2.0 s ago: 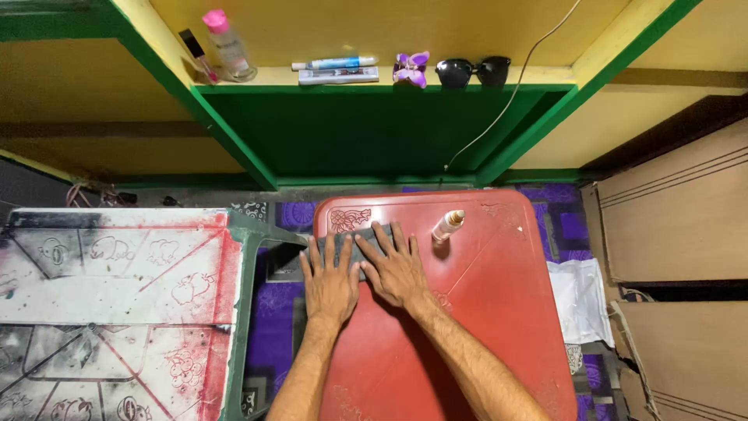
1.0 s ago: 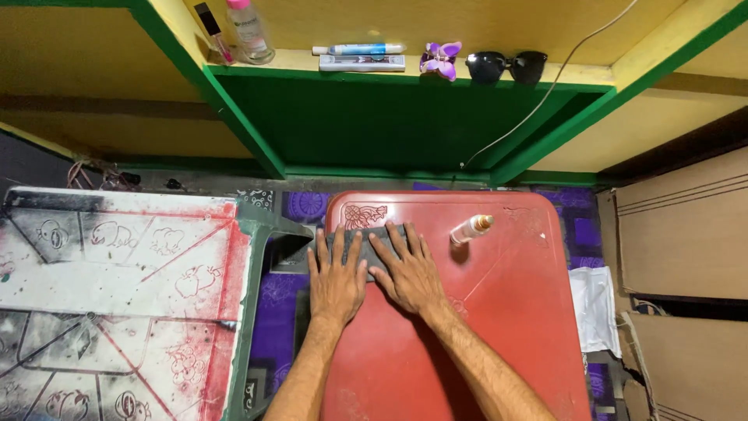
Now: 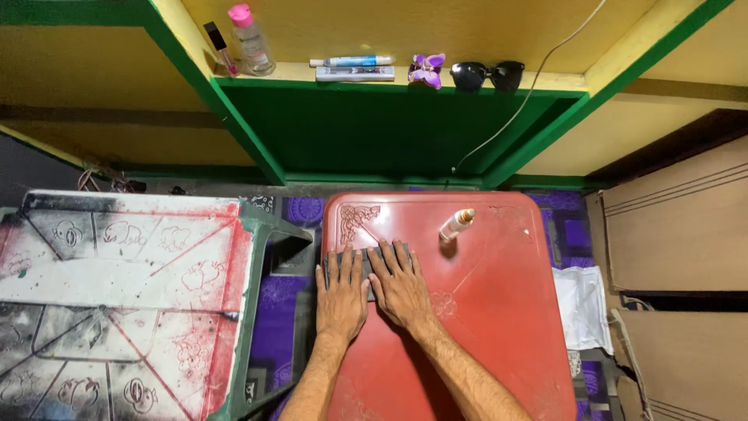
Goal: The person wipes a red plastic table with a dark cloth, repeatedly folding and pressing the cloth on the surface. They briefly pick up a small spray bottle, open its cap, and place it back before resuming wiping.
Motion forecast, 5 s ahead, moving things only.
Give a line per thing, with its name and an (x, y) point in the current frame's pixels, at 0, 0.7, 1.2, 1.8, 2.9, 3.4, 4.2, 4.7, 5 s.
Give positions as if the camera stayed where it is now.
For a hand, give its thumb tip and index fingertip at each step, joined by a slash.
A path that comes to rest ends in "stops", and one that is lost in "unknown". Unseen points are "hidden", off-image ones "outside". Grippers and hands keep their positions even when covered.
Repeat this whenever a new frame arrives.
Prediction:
dark grey cloth: (367, 269) (367, 275) (363, 228) (363, 276) (358, 226) (362, 268) (376, 318) (246, 352) outside
left hand: (366, 281)/(359, 254) (366, 283)/(357, 257) (366, 234)/(356, 209) (362, 288)/(355, 260) (359, 232)/(348, 207) (364, 283)/(352, 254) (344, 330)/(346, 321) (188, 343)/(177, 346) outside
right hand: (371, 277)/(368, 250) (374, 285)/(372, 258) (371, 231)/(369, 209) (368, 287)/(368, 258) (363, 225)/(363, 205) (370, 272)/(367, 248) (391, 316)/(395, 308) (284, 301)/(298, 307) outside

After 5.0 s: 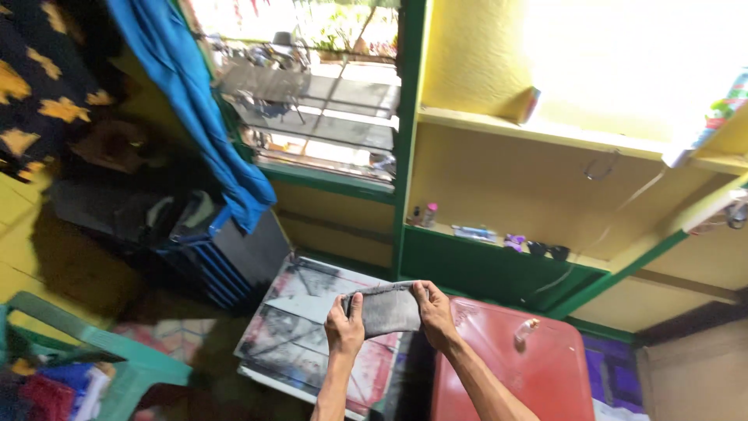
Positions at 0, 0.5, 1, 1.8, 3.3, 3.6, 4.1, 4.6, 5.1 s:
dark grey cloth: (385, 310) (305, 295) (343, 297) (196, 328) (202, 225) (202, 220) (215, 225) (237, 230) (279, 263)
left hand: (357, 296)/(352, 301) (273, 294)/(267, 284) (327, 295)/(322, 292) (165, 324)/(168, 323) (184, 219)/(177, 215) (187, 220)/(175, 216) (180, 209)/(170, 201) (225, 217)/(227, 220) (269, 239)/(268, 247)
right hand: (417, 284)/(410, 291) (329, 293)/(332, 283) (350, 299)/(352, 288) (205, 314)/(217, 316) (209, 221)/(215, 225) (208, 217)/(214, 221) (223, 221)/(228, 224) (252, 229)/(259, 230) (305, 262)/(302, 268)

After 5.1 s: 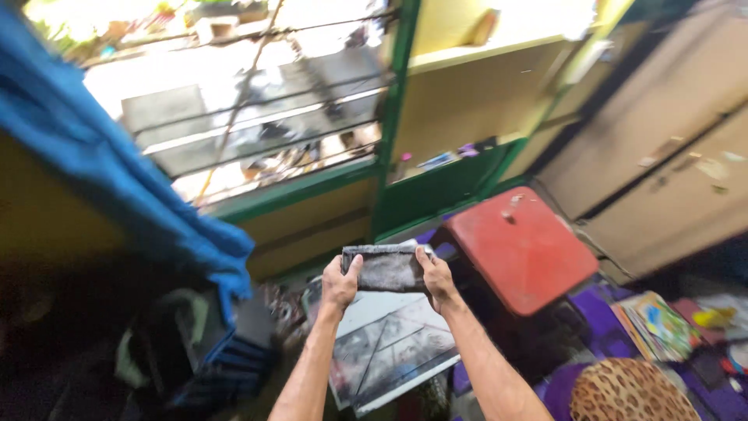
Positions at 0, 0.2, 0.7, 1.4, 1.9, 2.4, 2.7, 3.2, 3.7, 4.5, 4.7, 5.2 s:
dark grey cloth: (387, 268) (438, 273) (594, 309) (673, 278) (671, 211) (658, 186) (635, 177) (602, 185) (589, 215) (505, 242) (503, 241) (479, 227)
left hand: (359, 256)/(355, 266) (410, 255)/(407, 261) (593, 307)/(577, 305) (669, 266)/(657, 275) (656, 182)/(648, 202) (617, 171)/(615, 189) (641, 177)/(600, 158) (588, 182)/(577, 184) (573, 214)/(566, 218) (502, 255)/(483, 247) (512, 254)/(497, 239) (486, 237)/(473, 227)
right hand: (416, 248)/(411, 256) (477, 260)/(471, 266) (611, 313)/(619, 309) (685, 284)/(693, 279) (693, 212)/(702, 201) (694, 174)/(699, 168) (651, 162)/(652, 161) (610, 168)/(609, 165) (593, 193)/(594, 195) (514, 236)/(514, 220) (514, 250)/(504, 237) (488, 233)/(478, 224)

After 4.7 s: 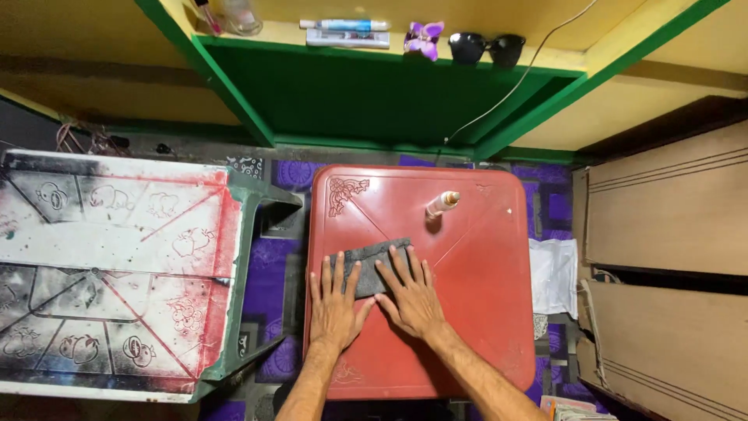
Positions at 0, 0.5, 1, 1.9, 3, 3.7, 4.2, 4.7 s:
dark grey cloth: (372, 269) (354, 217) (350, 206) (358, 281) (349, 234) (352, 279) (350, 204) (353, 218)
left hand: (375, 300)/(358, 261) (353, 241)/(343, 212) (351, 224)/(342, 198) (360, 304)/(345, 268) (346, 254)/(337, 225) (352, 300)/(338, 268) (346, 222)/(337, 195) (352, 232)/(344, 206)
right hand: (377, 296)/(378, 262) (359, 238)/(356, 211) (358, 220)/(350, 196) (361, 302)/(361, 267) (354, 253)/(352, 223) (361, 292)/(359, 263) (354, 217)/(351, 191) (354, 226)/(351, 199)

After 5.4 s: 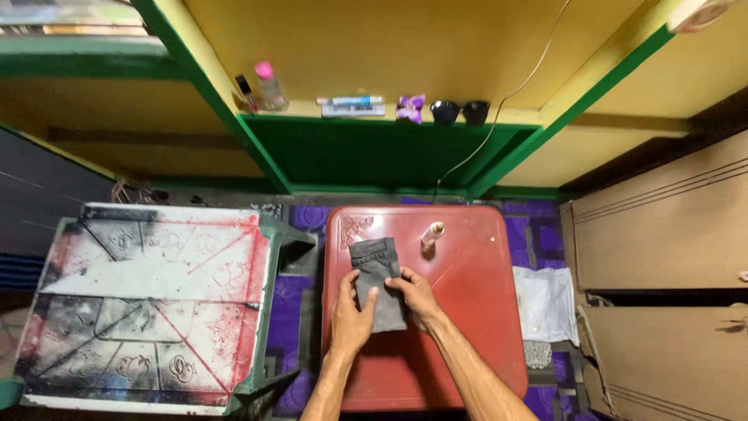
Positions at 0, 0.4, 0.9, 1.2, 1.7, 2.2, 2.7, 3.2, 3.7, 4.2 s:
dark grey cloth: (379, 282) (389, 275) (375, 271) (376, 275) (394, 290) (412, 324) (399, 315) (391, 320) (389, 293) (394, 348)
left hand: (374, 291)/(359, 273) (405, 290)/(371, 254) (357, 272)/(356, 253) (369, 273)/(366, 262) (377, 277)/(378, 281) (368, 308)/(368, 302) (343, 295)/(325, 277) (350, 329)/(327, 294) (332, 302)/(334, 287) (391, 352)/(388, 330)
right hand: (386, 283)/(387, 275) (402, 269)/(391, 255) (396, 271)/(394, 255) (394, 270)/(401, 253) (402, 290)/(412, 273) (461, 322)/(450, 309) (453, 321)/(459, 284) (440, 325)/(447, 280) (443, 293)/(440, 274) (428, 333)/(427, 310)

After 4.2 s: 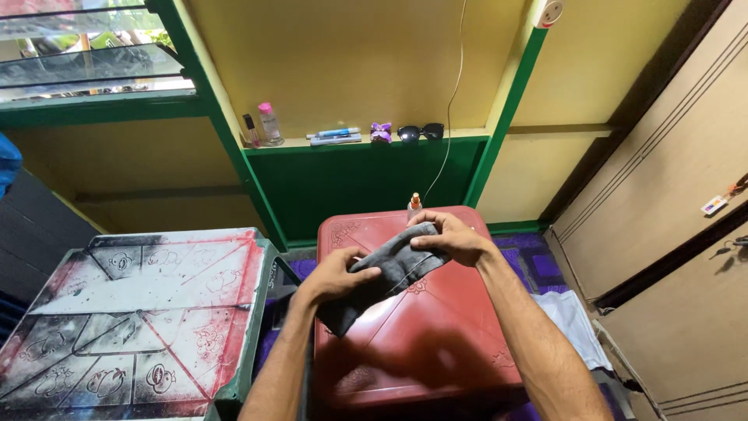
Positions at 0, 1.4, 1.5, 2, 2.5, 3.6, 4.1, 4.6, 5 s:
dark grey cloth: (381, 272) (366, 260) (363, 261) (369, 289) (381, 285) (355, 248) (357, 282) (353, 253) (350, 246)
left hand: (378, 274)/(375, 264) (331, 264)/(317, 259) (328, 275)/(322, 263) (329, 297)/(334, 285) (377, 295)/(372, 275) (351, 257)/(345, 238) (354, 298)/(343, 273) (351, 259)/(341, 240) (349, 252)/(338, 234)
right hand: (409, 246)/(406, 228) (408, 267)/(406, 257) (411, 254)/(411, 251) (399, 282)/(400, 269) (385, 292)/(383, 271) (360, 250)/(359, 232) (363, 284)/(363, 262) (357, 256)/(357, 237) (354, 247)/(354, 230)

